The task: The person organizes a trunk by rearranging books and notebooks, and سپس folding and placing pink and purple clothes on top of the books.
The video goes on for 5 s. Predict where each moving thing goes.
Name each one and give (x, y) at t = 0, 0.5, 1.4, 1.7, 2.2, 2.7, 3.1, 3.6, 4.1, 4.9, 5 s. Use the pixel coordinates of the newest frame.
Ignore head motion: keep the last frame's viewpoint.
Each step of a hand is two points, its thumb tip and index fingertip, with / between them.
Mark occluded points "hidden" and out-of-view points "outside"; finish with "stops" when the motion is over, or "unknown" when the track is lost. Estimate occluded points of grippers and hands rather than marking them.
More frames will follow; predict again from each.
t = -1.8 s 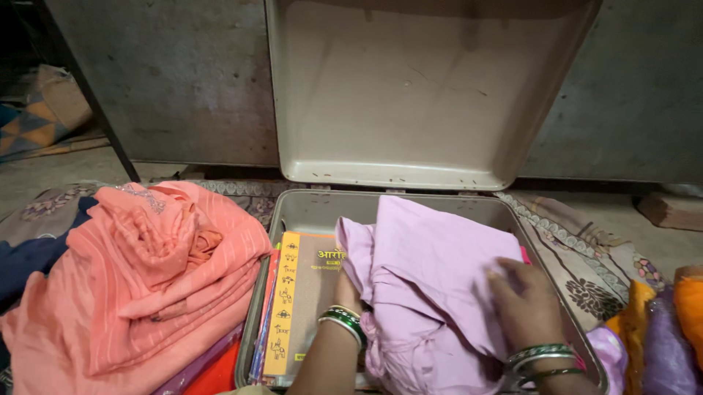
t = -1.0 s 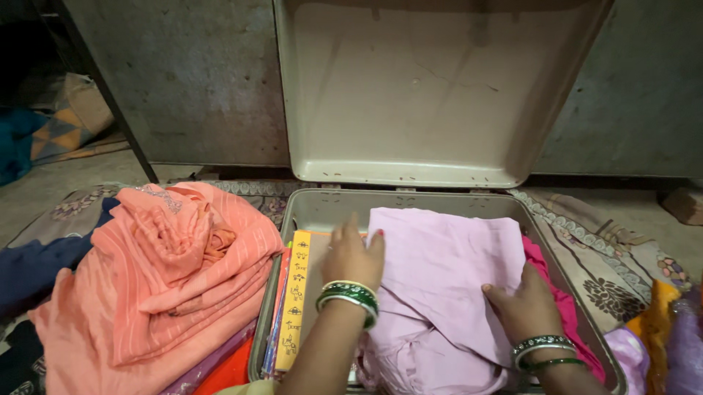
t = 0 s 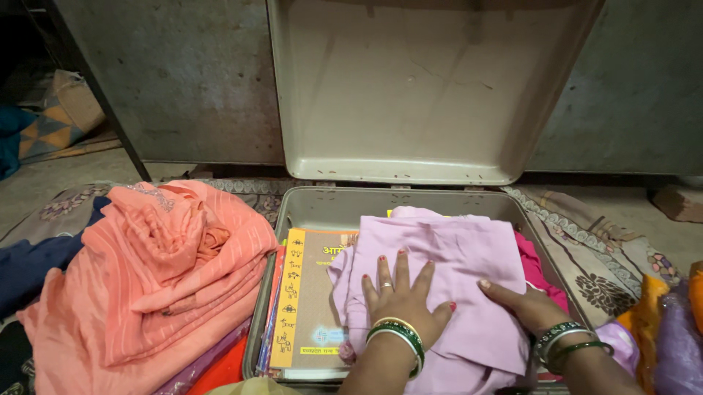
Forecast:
lilac garment: (439, 294) (438, 293) (410, 234) (424, 258) (461, 263) (487, 233) (466, 268) (475, 274) (465, 285) (463, 287) (465, 278)
left hand: (452, 310)/(428, 262) (449, 307)/(426, 260) (338, 209)/(371, 202) (357, 220)/(386, 211) (430, 229)/(429, 231) (414, 245)/(394, 240) (355, 218)/(333, 211) (470, 264)/(461, 238) (452, 285)/(440, 256) (447, 336)/(439, 259) (447, 320)/(441, 250)
right hand: (482, 286)/(483, 294) (484, 275)/(472, 283) (438, 234)/(407, 217) (450, 236)/(429, 248) (486, 259)/(460, 268) (489, 244)/(493, 199) (463, 313)/(460, 265) (457, 329)/(465, 300) (468, 234)/(473, 229) (472, 356)/(485, 276) (474, 344)/(481, 266)

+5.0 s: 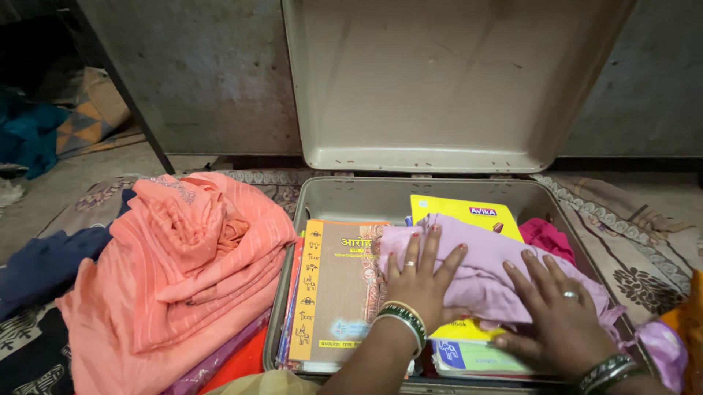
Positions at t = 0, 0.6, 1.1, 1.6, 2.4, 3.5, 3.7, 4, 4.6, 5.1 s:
lilac garment: (489, 274) (481, 261) (475, 250) (479, 223) (486, 183) (490, 199) (493, 205) (494, 215) (492, 217) (510, 214)
yellow notebook with guitar cover: (470, 269) (470, 269) (480, 294) (487, 295) (485, 272) stops
left hand: (470, 318)/(464, 244) (475, 309)/(438, 242) (442, 314)/(412, 262) (447, 330)/(413, 261) (480, 234)/(455, 184) (468, 201)/(485, 184) (464, 211)/(483, 189) (470, 212)/(463, 209) (492, 219)/(479, 219) (491, 201)/(476, 207)
right hand: (499, 344)/(507, 262) (495, 314)/(508, 246) (510, 285)/(524, 264) (516, 264)/(528, 237) (514, 222)/(535, 197) (515, 227)/(514, 202) (516, 230)/(513, 203) (507, 239)/(503, 214) (510, 251)/(511, 224) (504, 256)/(501, 225)

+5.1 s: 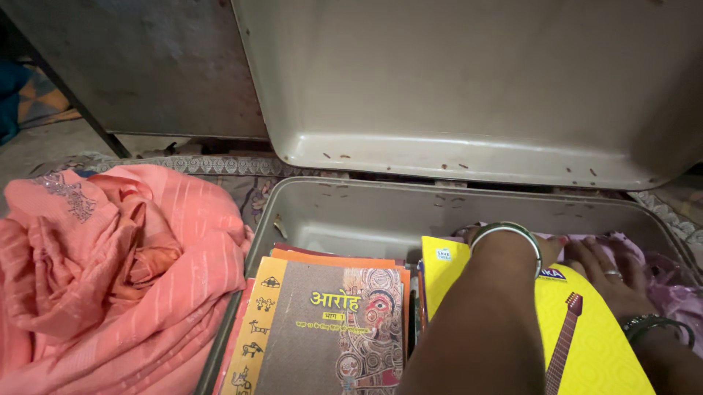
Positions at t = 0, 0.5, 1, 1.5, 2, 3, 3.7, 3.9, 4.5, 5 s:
lilac garment: (588, 252) (576, 241) (562, 236) (563, 242) (557, 236) (570, 240) (582, 250) (584, 247) (571, 241) (571, 241)
left hand: (564, 238)/(533, 238) (551, 256)/(545, 246) (576, 248)/(544, 249) (580, 259)/(542, 259) (581, 259)/(543, 254) (578, 257)/(541, 251) (579, 260)/(541, 255) (582, 261)/(543, 255) (579, 259)/(541, 255) (576, 259)/(538, 253)
right hand: (566, 306)/(565, 259) (589, 296)/(585, 261) (612, 271)/(631, 238) (626, 239)/(597, 267) (610, 266)/(628, 250) (625, 283)/(644, 267) outside (671, 319)/(677, 311) (602, 268)/(615, 282) (615, 254)/(608, 276)

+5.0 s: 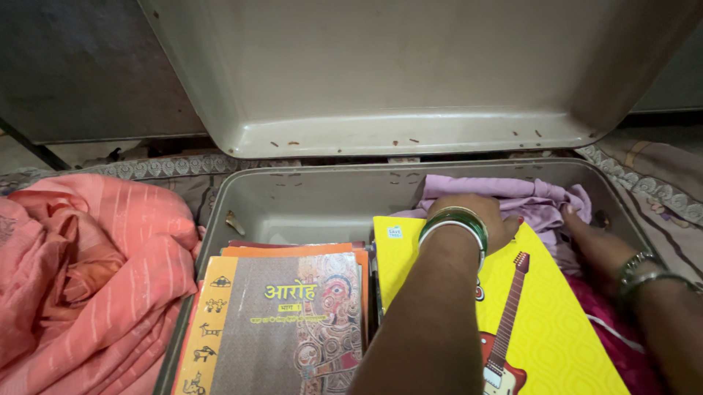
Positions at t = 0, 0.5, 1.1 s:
right hand: (563, 211)/(560, 233) (568, 191)/(538, 214) (555, 219)/(583, 224)

